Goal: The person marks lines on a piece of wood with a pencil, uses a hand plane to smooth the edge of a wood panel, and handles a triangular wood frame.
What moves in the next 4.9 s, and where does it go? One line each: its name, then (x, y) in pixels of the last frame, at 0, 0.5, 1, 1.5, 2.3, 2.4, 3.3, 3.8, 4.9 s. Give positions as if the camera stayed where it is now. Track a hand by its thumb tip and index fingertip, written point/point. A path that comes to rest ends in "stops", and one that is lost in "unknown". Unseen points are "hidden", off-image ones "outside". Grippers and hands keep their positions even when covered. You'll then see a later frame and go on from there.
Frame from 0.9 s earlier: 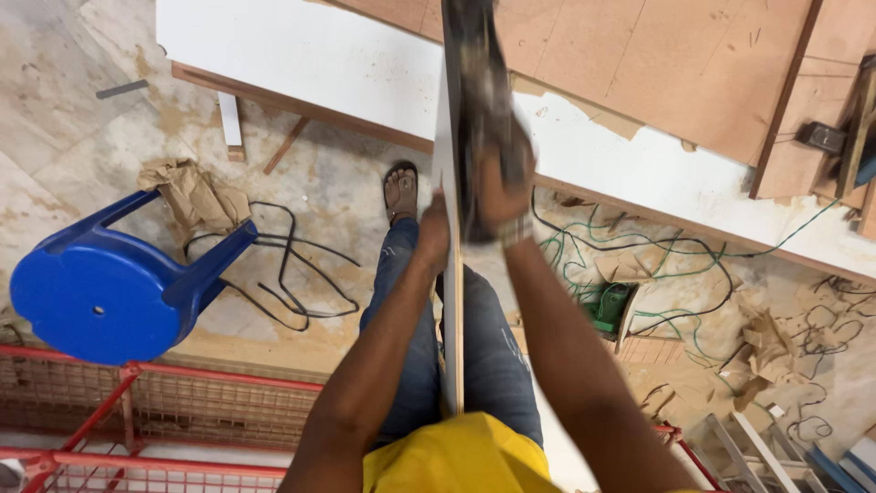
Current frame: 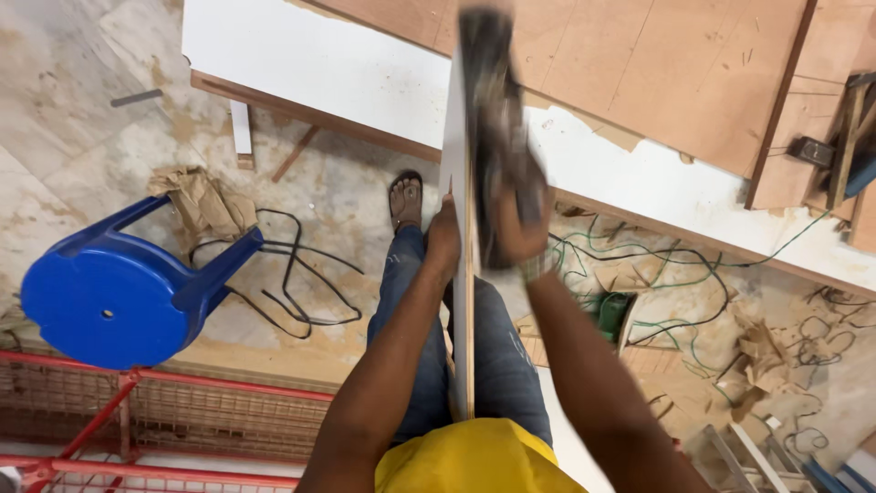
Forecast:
metal hand plane: (495, 137) (503, 45) (473, 177) (473, 281) (528, 259) (546, 270) (496, 259) (476, 241) (462, 176)
white laminated triangular wood frame: (461, 226) (462, 218) (451, 232) (443, 218) (442, 243) (440, 249) (447, 262) (461, 220) (454, 223)
left hand: (444, 195)/(468, 209) (449, 199)/(472, 210) (440, 196)/(469, 217) (437, 199)/(461, 199) (423, 201)/(443, 217) (420, 206)/(438, 221) (430, 210)/(455, 218) (443, 200)/(468, 220) (439, 206)/(467, 229)
right hand: (501, 182)/(500, 177) (504, 66)/(510, 66) (495, 213)/(491, 190) (482, 291)/(482, 269) (528, 263)/(529, 278) (547, 276)/(546, 289) (502, 317)/(504, 325) (487, 299)/(488, 271) (482, 211)/(480, 196)

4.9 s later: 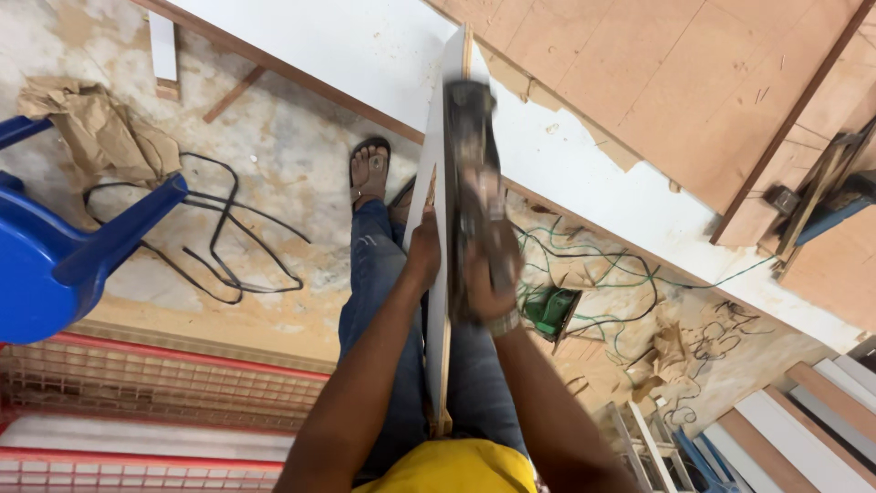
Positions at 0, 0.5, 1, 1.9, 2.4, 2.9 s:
metal hand plane: (475, 199) (488, 228) (494, 86) (478, 223) outside outside
white laminated triangular wood frame: (439, 226) (452, 231) (442, 224) (438, 234) (435, 222) (456, 186)
left hand: (426, 207)/(453, 233) (439, 207)/(462, 236) (430, 204)/(450, 225) (426, 218)/(445, 249) (420, 198)/(443, 225) (439, 178)/(471, 203)
right hand: (483, 230)/(482, 212) (489, 253)/(487, 229) (488, 121)/(491, 120) (486, 251)/(483, 231) (558, 17)/(566, 9) (500, 191)/(503, 156)

